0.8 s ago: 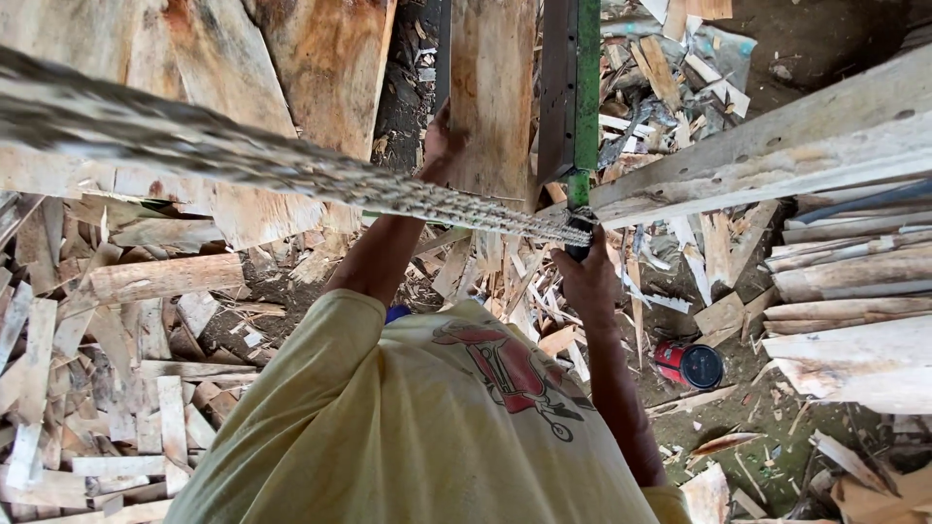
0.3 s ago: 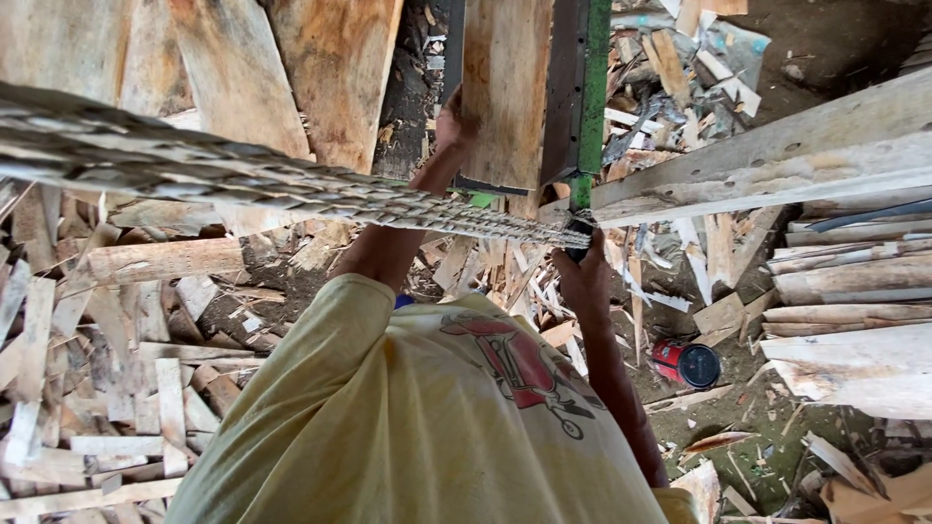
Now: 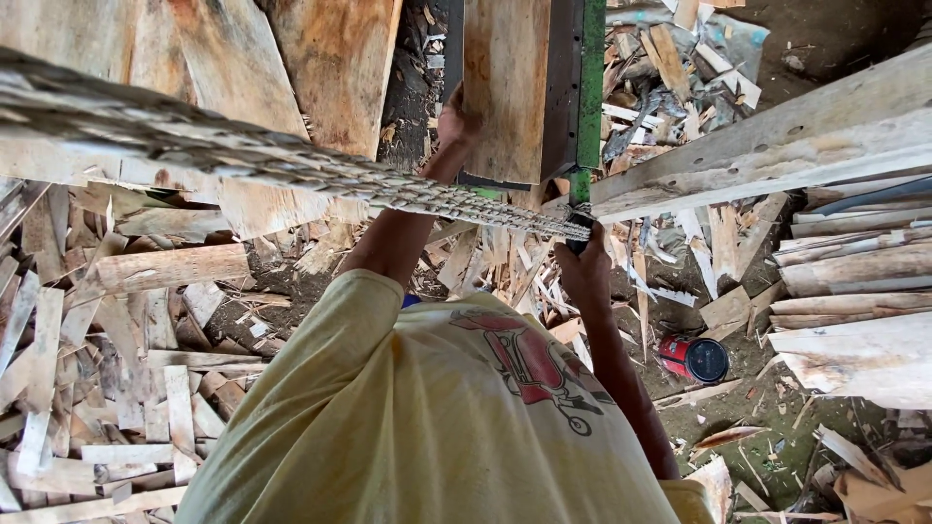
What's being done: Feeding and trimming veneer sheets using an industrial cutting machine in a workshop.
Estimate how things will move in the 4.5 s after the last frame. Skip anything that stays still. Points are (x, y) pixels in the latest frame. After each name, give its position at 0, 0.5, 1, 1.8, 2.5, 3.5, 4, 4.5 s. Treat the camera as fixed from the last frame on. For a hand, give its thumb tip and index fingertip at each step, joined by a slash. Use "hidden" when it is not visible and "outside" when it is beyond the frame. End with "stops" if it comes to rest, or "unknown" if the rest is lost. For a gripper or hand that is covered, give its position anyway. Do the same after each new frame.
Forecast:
long tan veneer sheet: (505, 84) (502, 102) (480, 114) (390, 146) (294, 63) hidden hidden hidden
pale veneer sheet with reddish knot: (245, 87) (245, 87) (245, 87) (245, 87) (245, 87) (245, 87) (187, 150) (366, 163)
green cutter blade lever with black handle: (587, 105) (574, 128) (559, 138) (464, 98) stops
bundle of twisted rope: (291, 163) (292, 284) (321, 239) (541, 227) stops
left hand: (472, 114)/(463, 77) (469, 118)/(455, 81) (448, 118)/(441, 91) (380, 237)/(379, 220) (333, 203)/(334, 198) (223, 182)/(235, 200) (288, 220)/(287, 216) (402, 275)/(389, 245)
right hand: (560, 245)/(581, 223) (554, 251)/(575, 228) (531, 256)/(550, 237) (517, 225)/(498, 216) (495, 262)/(501, 277) (491, 304)/(490, 303) (489, 288)/(490, 280) (432, 240)/(435, 230)

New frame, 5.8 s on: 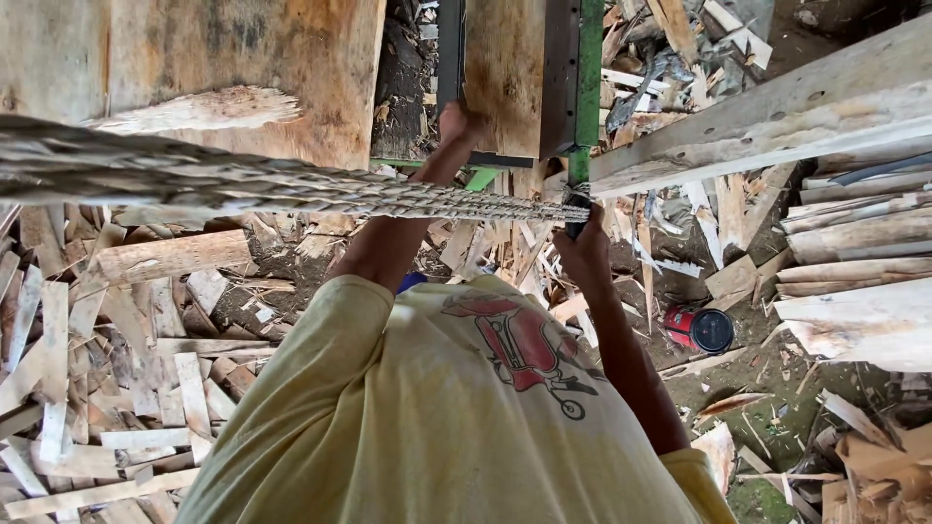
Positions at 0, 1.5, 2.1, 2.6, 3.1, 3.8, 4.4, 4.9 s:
pale veneer sheet with reddish knot: (504, 73) (457, 65) (499, 75) (499, 70) (501, 77) (380, 90) (360, 60) (346, 38)
green cutter blade lever with black handle: (585, 80) (612, 75) (618, 66) (601, 61) (565, 89) (552, 68) (455, 21) (459, 38)
bundle of twisted rope: (291, 186) (299, 133) (309, 115) (315, 166) (290, 256) (262, 267) (191, 104) (143, 187)
left hand: (478, 119)/(467, 109) (495, 135)/(465, 101) (447, 109)/(444, 82) (465, 85)/(458, 56) (468, 91)/(461, 57) (285, 105)/(303, 79) unknown
right hand: (559, 233)/(584, 205) (571, 227)/(593, 194) (569, 221)/(597, 187) (567, 221)/(593, 192) (537, 233)/(556, 211) (542, 222)/(562, 196) (530, 216)/(553, 168) (500, 211)/(520, 176)

